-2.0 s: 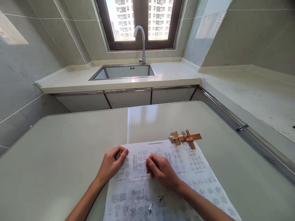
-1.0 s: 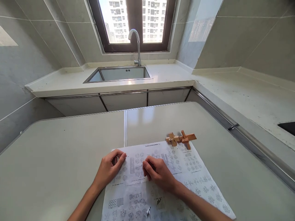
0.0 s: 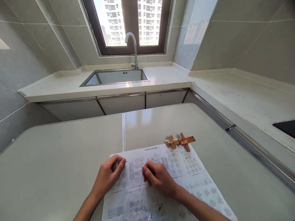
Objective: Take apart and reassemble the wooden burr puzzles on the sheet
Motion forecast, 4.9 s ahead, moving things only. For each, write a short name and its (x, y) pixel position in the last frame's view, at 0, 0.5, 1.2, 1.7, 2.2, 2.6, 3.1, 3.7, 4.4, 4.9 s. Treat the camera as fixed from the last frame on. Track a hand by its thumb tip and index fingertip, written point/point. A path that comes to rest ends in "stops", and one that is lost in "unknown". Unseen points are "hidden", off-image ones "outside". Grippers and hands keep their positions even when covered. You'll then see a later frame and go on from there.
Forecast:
right hand: (142, 167)/(146, 180) (142, 167)/(146, 180) (141, 168)/(146, 180) (141, 168)/(146, 180) (141, 169)/(146, 181) (141, 168)/(146, 180) (141, 168)/(145, 179) (163, 147)/(164, 162) (187, 136)/(183, 150) (180, 137)/(178, 150)

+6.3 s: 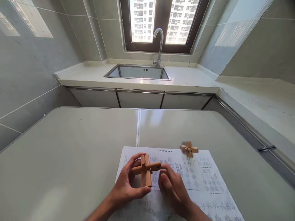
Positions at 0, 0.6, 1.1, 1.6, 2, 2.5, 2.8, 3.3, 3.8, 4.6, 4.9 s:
brown slotted wooden puzzle slat marked 1: (144, 165) (140, 165) (147, 171) (146, 173) (148, 174) (148, 169) (154, 160) (147, 165) stops
brown slotted wooden puzzle slat marked 2: (148, 168) (149, 164) (146, 169) (148, 168) (151, 173) (155, 166) (159, 160) (155, 163) (153, 169) (153, 172) (153, 173)
brown slotted wooden puzzle slat marked 3: (147, 173) (145, 172) (148, 176) (148, 178) (151, 179) (154, 177) (160, 168) (151, 174) (146, 174) (147, 175) (149, 177)
left hand: (151, 191)/(146, 156) (151, 188)/(148, 155) (154, 200)/(150, 156) (154, 197)/(152, 157) (154, 204)/(152, 160) (144, 180)/(148, 156) (150, 172)/(150, 184) (145, 172)/(150, 179) (139, 179)/(152, 156) (141, 180)/(151, 159) (141, 184)/(149, 158)
right hand: (161, 175)/(155, 174) (157, 173)/(154, 176) (151, 180)/(153, 184) (158, 174)/(159, 188) (160, 169)/(162, 184) (162, 167)/(169, 191) (166, 166)/(176, 188) (160, 169)/(164, 186) (154, 181)/(152, 194) (153, 180)/(150, 194) (154, 180)/(156, 200)

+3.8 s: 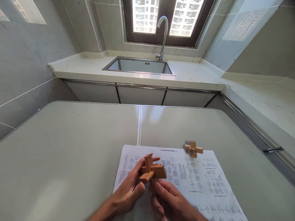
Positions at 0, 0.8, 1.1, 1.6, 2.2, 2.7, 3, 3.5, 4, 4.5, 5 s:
brown slotted wooden puzzle slat marked 1: (149, 166) (149, 167) (149, 168) (150, 170) (151, 175) (152, 175) (155, 178) (154, 183) (155, 187) (154, 183) (156, 185)
brown slotted wooden puzzle slat marked 2: (156, 171) (156, 175) (157, 176) (158, 179) (158, 183) (157, 178) (158, 180) (154, 183) (152, 186) (152, 182) (153, 187)
brown slotted wooden puzzle slat marked 3: (148, 176) (150, 178) (153, 180) (153, 183) (153, 188) (154, 184) (156, 186) (153, 181) (152, 183) (152, 180) (155, 184)
left hand: (142, 185)/(154, 156) (144, 185)/(153, 160) (144, 190)/(151, 159) (147, 197)/(150, 162) (150, 210)/(151, 166) (159, 209)/(152, 166) (163, 216)/(153, 169) (161, 212)/(148, 165) (160, 215)/(147, 165) (159, 209)/(146, 165) (161, 214)/(151, 174)
right hand: (157, 183)/(154, 196) (156, 183)/(153, 198) (157, 182)/(159, 204) (158, 185)/(153, 200) (160, 189)/(160, 206) (164, 181)/(160, 180) (165, 181)/(160, 182) (164, 183)/(160, 186) (162, 184)/(159, 187) (162, 182)/(159, 184) (168, 192)/(157, 177)

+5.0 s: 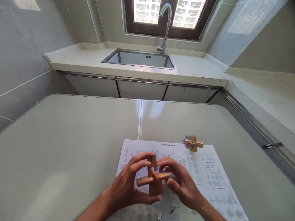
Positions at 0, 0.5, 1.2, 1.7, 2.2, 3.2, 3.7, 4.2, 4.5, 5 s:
brown slotted wooden puzzle slat marked 1: (156, 177) (162, 189) (168, 162) (158, 169) (156, 169) stops
brown slotted wooden puzzle slat marked 2: (153, 179) (157, 186) (146, 169) (146, 165) (147, 165) (152, 170) (151, 176) (156, 175) (160, 188) (168, 178)
brown slotted wooden puzzle slat marked 3: (155, 176) (157, 176) (146, 167) (147, 164) (148, 164) (151, 168) (150, 165) (153, 167) (150, 167) (146, 163)
left hand: (161, 204)/(151, 165) (162, 199)/(158, 181) (154, 185)/(143, 161) (155, 181)/(147, 164) (154, 179)/(148, 164) (157, 188)/(149, 160) (155, 182)/(149, 156) (157, 182)/(157, 163) (143, 165)/(151, 162) (147, 164)/(138, 175)
right hand: (168, 183)/(157, 169) (169, 208)/(153, 163) (175, 172)/(164, 152) (158, 182)/(160, 154) (155, 182)/(155, 157) (162, 174)/(160, 172) (162, 179)/(160, 177) (167, 170)/(162, 170) (170, 175)/(164, 175) (166, 159)/(164, 163)

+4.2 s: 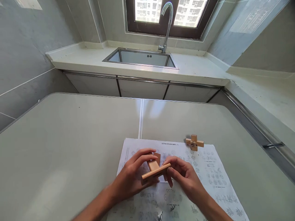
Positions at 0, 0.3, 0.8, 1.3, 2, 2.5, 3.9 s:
brown slotted wooden puzzle slat marked 1: (157, 159) (157, 159) (157, 159) (157, 159) (157, 159) (154, 167) (129, 152)
brown slotted wooden puzzle slat marked 2: (156, 173) (160, 185) (168, 176) (165, 173) (163, 171) (161, 170) (135, 147)
brown slotted wooden puzzle slat marked 3: (153, 165) (150, 164) (146, 162) (146, 164) (148, 167) (146, 168) (121, 156)
left hand: (157, 180)/(157, 161) (144, 163)/(152, 160) (147, 162)/(138, 173) (147, 162)/(138, 173) (147, 162)/(139, 174) (153, 174)/(152, 162) (154, 176)/(156, 179)
right hand: (167, 168)/(162, 168) (170, 173)/(164, 173) (166, 157)/(164, 161) (164, 158)/(163, 161) (165, 158)/(163, 159) (164, 159)/(161, 158) (162, 163)/(158, 167)

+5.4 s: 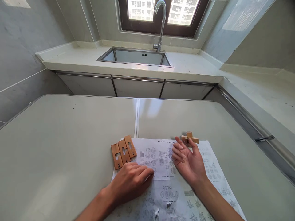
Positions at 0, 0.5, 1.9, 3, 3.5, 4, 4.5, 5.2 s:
pale notched wooden puzzle block: (189, 138) (188, 137) (153, 184) (153, 175) (151, 173) (151, 171) (147, 168) (147, 168)
pale notched wooden puzzle block: (192, 139) (192, 138) (154, 179) (151, 172) (150, 170) (152, 165) (152, 160) (150, 156)
pale notched wooden puzzle block: (189, 141) (187, 140) (155, 172) (158, 171) (157, 168) (157, 162) (157, 157) (152, 168)
left hand: (148, 172)/(150, 178) (149, 172)/(150, 178) (154, 205)/(158, 169) (153, 187)/(149, 162) (152, 184)/(148, 161) (148, 175)/(150, 160) (152, 173)/(147, 152) (144, 162)/(146, 161)
right hand: (186, 138)/(179, 138) (188, 138)/(182, 140) (152, 192)/(158, 196) (155, 173)/(157, 171) (156, 170)/(156, 168) (160, 166)/(158, 164) (161, 164)/(157, 160) (155, 172)/(153, 169)

